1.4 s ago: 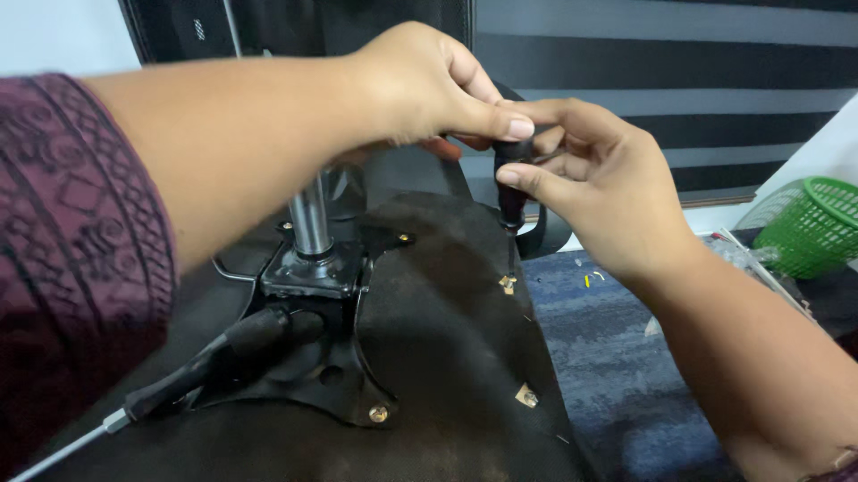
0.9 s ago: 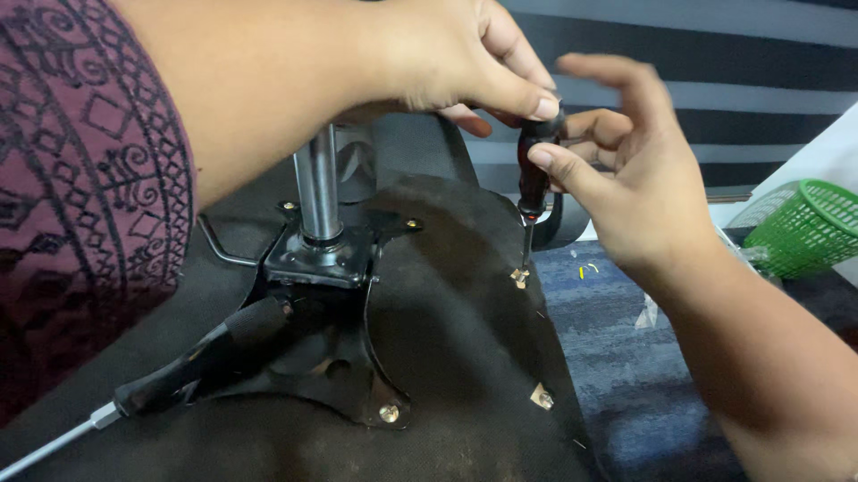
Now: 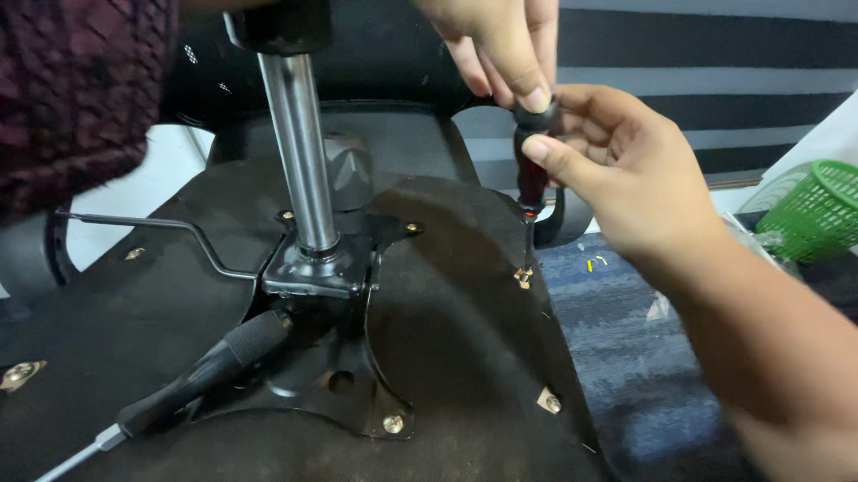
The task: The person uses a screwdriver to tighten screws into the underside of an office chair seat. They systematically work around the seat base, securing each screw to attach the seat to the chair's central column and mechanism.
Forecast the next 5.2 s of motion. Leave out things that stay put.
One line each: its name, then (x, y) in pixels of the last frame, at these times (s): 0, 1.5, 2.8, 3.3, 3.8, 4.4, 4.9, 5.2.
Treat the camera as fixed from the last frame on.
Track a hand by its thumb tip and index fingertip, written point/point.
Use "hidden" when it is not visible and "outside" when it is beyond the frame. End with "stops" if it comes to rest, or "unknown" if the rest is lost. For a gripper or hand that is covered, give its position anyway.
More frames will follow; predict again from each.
red and black screwdriver: (532, 185) (546, 190) (556, 186) (561, 176) (560, 195) (569, 179) (568, 189) (568, 193)
left hand: (542, 110)/(543, 98) (591, 104)/(574, 70) (582, 91)/(607, 42) (617, 94)/(595, 87) (635, 93)/(611, 89) (632, 97)/(606, 100) (635, 105)/(609, 109) (639, 107)/(620, 96)
right hand: (530, 143)/(528, 96) (556, 148)/(535, 131) (570, 154)/(564, 107) (589, 131)/(564, 122) (577, 143)/(559, 140) (591, 118)/(569, 120) (594, 132)/(577, 123) (584, 150)/(573, 128)

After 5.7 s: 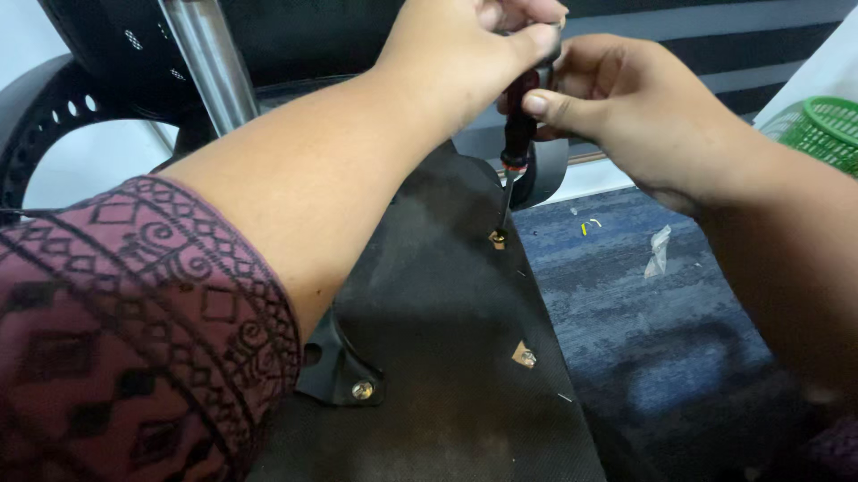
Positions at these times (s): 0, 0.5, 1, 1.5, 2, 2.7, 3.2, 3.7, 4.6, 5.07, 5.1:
red and black screwdriver: (520, 134) (529, 138) (520, 137) (519, 136) (511, 139) (498, 150) (497, 136) (504, 135) (504, 125) (512, 129) (511, 129)
brass screw: (497, 237) (494, 233) (490, 231) (493, 233) (499, 236) (495, 234) (496, 230) (495, 232) (480, 228) stops
left hand: (550, 32)/(549, 23) (565, 58)/(559, 33) (577, 52)/(542, 38) (553, 48)/(557, 25) (519, 58)/(548, 27) (506, 63)/(525, 56) (508, 65)/(503, 25) (492, 86)/(503, 16) (472, 259)/(461, 192) stops
right hand: (533, 98)/(519, 81) (531, 114)/(527, 76) (526, 123)/(521, 100) (505, 126)/(509, 102) (508, 136)/(489, 121) (490, 131)/(467, 111) (476, 134)/(482, 100) (497, 100)/outside (529, 46)/(517, 26) (542, 42)/(532, 30) (546, 45)/(531, 31)

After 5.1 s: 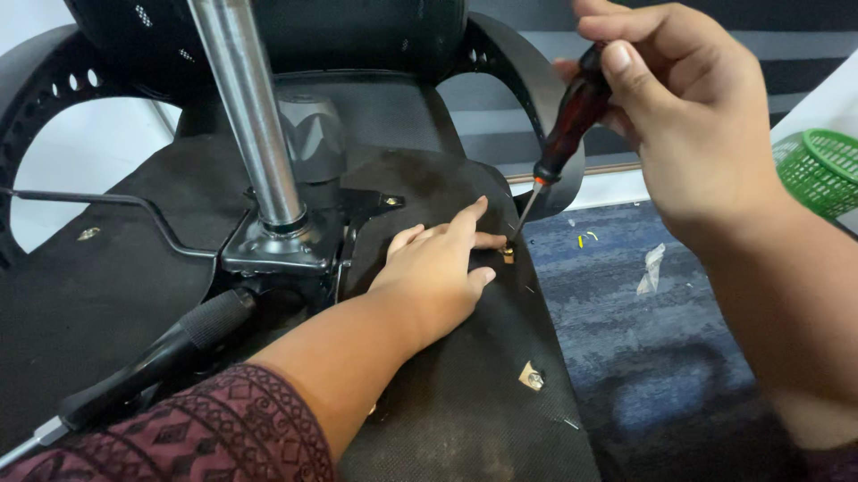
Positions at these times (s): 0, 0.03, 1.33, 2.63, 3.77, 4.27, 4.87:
red and black screwdriver: (558, 147) (556, 147) (566, 151) (619, 118) hidden hidden (616, 146)
brass screw: (508, 249) (508, 249) (501, 248) hidden (532, 240) (529, 239) (525, 240)
left hand: (487, 275)/(480, 199) (486, 275)/(480, 199) (487, 274)/(483, 202) (510, 234)/(508, 223) (529, 241)/(527, 234) stops
right hand: (607, 55)/(596, 40) (610, 59)/(595, 41) (564, 114)/(601, 48) (667, 47)/(637, 50) unknown

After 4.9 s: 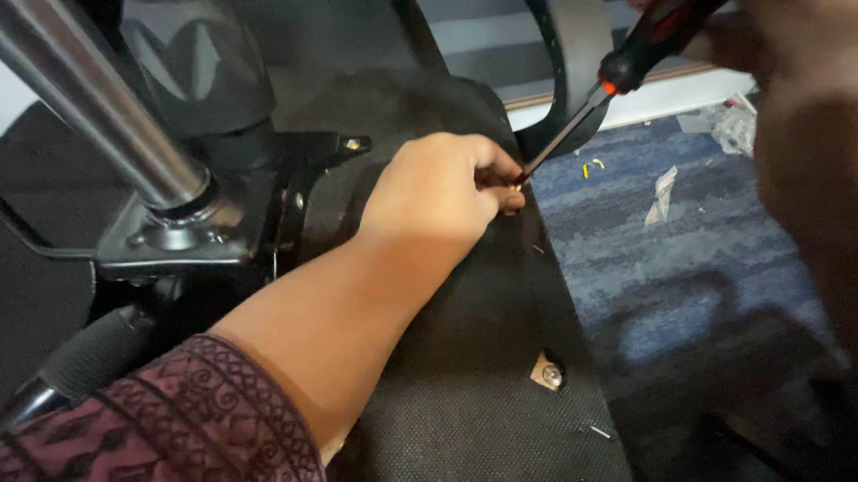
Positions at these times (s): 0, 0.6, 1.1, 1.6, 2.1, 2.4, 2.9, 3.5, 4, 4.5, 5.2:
red and black screwdriver: (635, 56) (593, 43) (556, 31) (562, 47) (600, 56) (601, 61) (579, 45) (580, 67) (578, 60) (564, 64) (549, 76)
brass screw: (515, 187) (507, 189) (504, 192) (496, 196) (491, 192) (491, 192) (492, 195) (485, 202) (490, 205) (482, 204) (494, 225)
left hand: (515, 193)/(517, 174) (508, 204)/(497, 189) (492, 203)/(497, 179) (488, 215)/(490, 178) (494, 216)/(483, 173) (492, 214)/(482, 174) (452, 243)/(457, 191) (425, 270)/(438, 221) (428, 272)/(439, 222) (427, 270)/(435, 223) (485, 19)/outside

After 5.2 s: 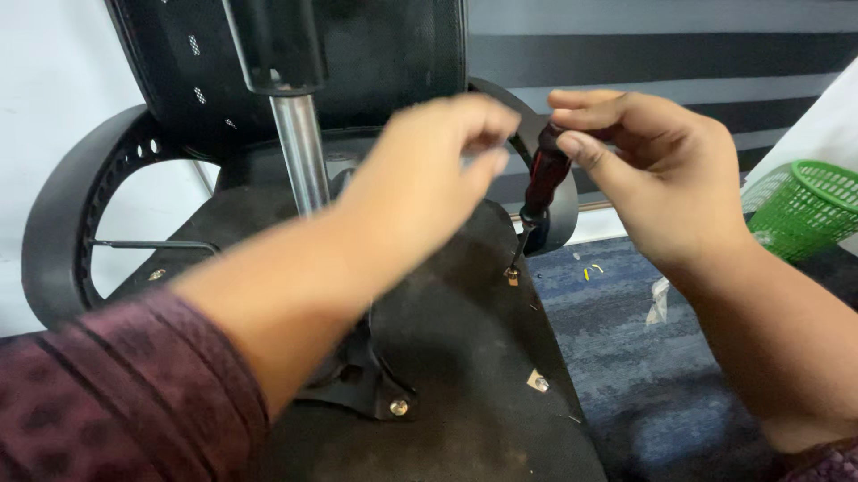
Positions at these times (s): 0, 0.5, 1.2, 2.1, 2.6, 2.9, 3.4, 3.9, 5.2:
red and black screwdriver: (539, 194) (536, 204) (535, 194) (517, 193) (511, 180) (515, 186) (506, 192) (508, 187) (517, 187)
left hand: (505, 167)/(513, 135) (573, 149)/(532, 144) (562, 150)/(543, 140) (539, 120)/(521, 111) (526, 95)/(506, 97) (523, 100)/(507, 107) (516, 112)/(502, 115) (513, 108)/(493, 118) (525, 112)/(501, 117)
right hand: (568, 143)/(566, 123) (545, 164)/(561, 130) (545, 191)/(550, 128) (528, 293)/(520, 281) (521, 284)/(515, 270) (520, 277)/(517, 274) (522, 276)/(514, 271) (517, 280)/(513, 276) (506, 276)/(511, 278)

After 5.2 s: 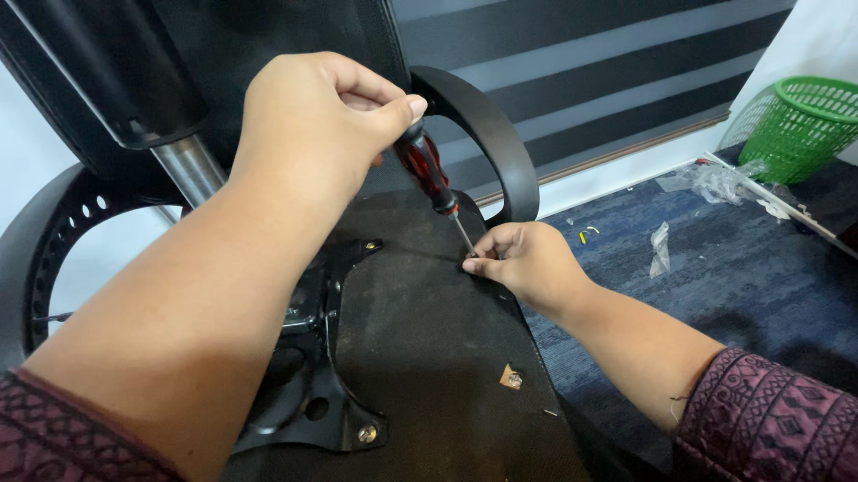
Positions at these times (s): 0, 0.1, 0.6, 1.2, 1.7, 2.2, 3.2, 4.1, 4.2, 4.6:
red and black screwdriver: (434, 183) (437, 186) (448, 185) (464, 182) (470, 182) (465, 181) (468, 180) (450, 192) (460, 191) (462, 191)
brass screw: (473, 257) (475, 257) (475, 258) (473, 259) (474, 262) (479, 259) (483, 272) stops
left hand: (420, 109)/(401, 118) (426, 110)/(404, 114) (446, 105)/(419, 110) (476, 145)/(468, 83) (492, 132)/(470, 85) (471, 111)/(475, 85) (462, 111)/(464, 85) (471, 123)/(443, 125) (482, 123)/(453, 118) (463, 106)/(459, 81)
right hand: (465, 267)/(471, 268) (466, 266)/(470, 267) (466, 269)/(481, 269) (460, 273)/(483, 273) (472, 277)/(477, 271) (473, 270)/(481, 266) (459, 205)/(448, 173) (441, 202)/(432, 175) (441, 204)/(438, 173) (452, 187)/(436, 173)

